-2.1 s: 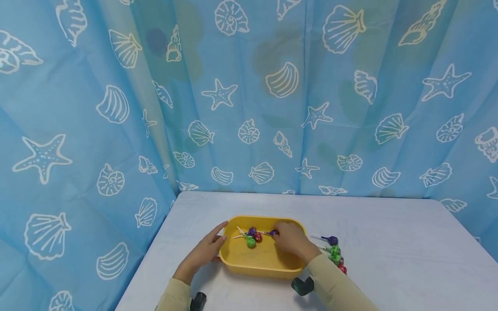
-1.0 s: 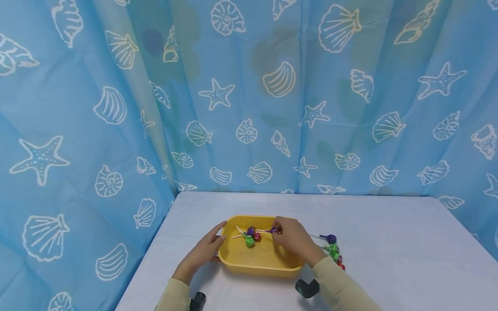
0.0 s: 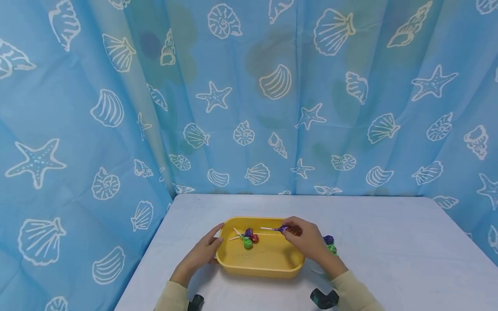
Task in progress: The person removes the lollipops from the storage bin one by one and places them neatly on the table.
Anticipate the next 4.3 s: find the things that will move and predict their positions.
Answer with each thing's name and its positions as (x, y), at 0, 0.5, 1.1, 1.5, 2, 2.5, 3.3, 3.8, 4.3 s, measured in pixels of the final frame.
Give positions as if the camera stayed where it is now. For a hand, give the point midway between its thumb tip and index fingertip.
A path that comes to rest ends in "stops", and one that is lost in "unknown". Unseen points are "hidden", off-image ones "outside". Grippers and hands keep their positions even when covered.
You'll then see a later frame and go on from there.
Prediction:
purple lollipop: (283, 229) (298, 228) (320, 228) (329, 229) (342, 233) (351, 236) (359, 244) stops
right hand: (285, 226) (298, 224) (320, 224) (330, 225) (342, 230) (351, 233) (359, 240) stops

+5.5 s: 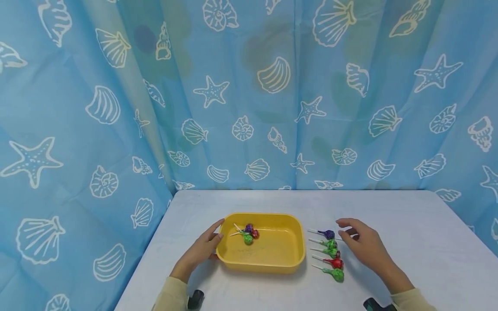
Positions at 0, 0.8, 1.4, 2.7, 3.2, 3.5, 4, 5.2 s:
red lollipop: (255, 233) (255, 233) (255, 233) (255, 233) (254, 232) (255, 232) (257, 231) (267, 227)
right hand: (338, 224) (301, 222) (277, 225) (259, 230) (256, 232) (257, 231) (259, 231) (267, 225)

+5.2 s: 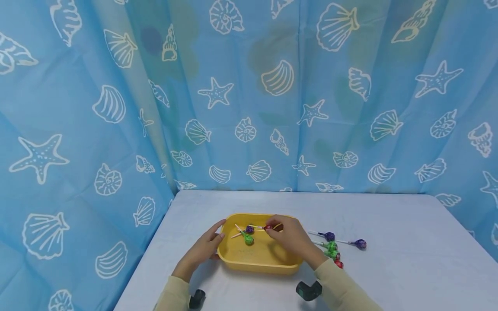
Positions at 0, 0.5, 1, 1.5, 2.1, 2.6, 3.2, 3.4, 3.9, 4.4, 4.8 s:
red lollipop: (268, 228) (274, 227) (284, 226) (295, 231) (315, 234) (342, 243) (358, 253) (360, 254) (362, 255) (362, 256) hidden
right hand: (268, 226) (275, 224) (284, 223) (295, 226) (314, 230) (340, 238) (355, 249) (358, 251) (362, 253) (361, 249) (347, 239)

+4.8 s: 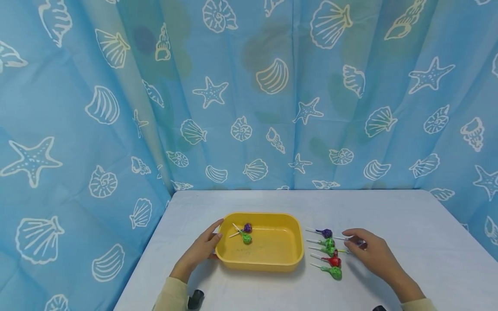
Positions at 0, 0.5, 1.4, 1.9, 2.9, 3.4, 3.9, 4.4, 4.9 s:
green lollipop: (247, 238) (247, 238) (247, 238) (247, 238) (247, 238) (245, 238) (245, 238) (253, 237) (260, 235)
right hand: (343, 235) (322, 228) (285, 225) (266, 228) (250, 237) (247, 237) (249, 237) (255, 237) (262, 235)

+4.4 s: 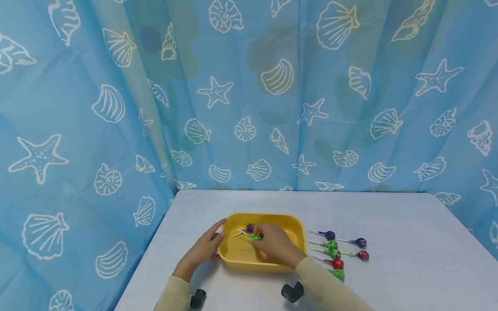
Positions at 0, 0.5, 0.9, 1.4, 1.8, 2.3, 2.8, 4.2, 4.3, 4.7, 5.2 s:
green lollipop: (255, 238) (263, 235) (271, 231) (282, 229) (294, 230) (311, 229) (327, 233) (356, 260) (357, 262) (362, 267) (363, 266)
right hand: (258, 238) (265, 236) (272, 231) (282, 228) (294, 227) (311, 226) (327, 231) (353, 257) (355, 259) (360, 262) (361, 262)

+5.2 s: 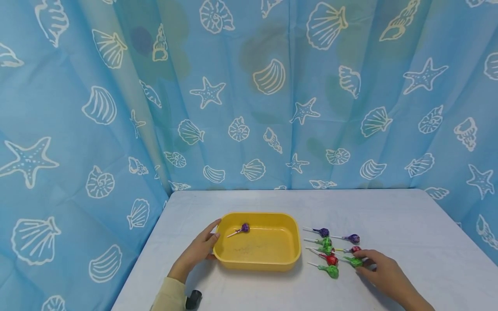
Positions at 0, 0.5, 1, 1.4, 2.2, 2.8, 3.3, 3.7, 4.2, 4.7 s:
right hand: (354, 258) (353, 248) (335, 237) (320, 232) (289, 222) (272, 222) (261, 222) (255, 223) (251, 222) (248, 222)

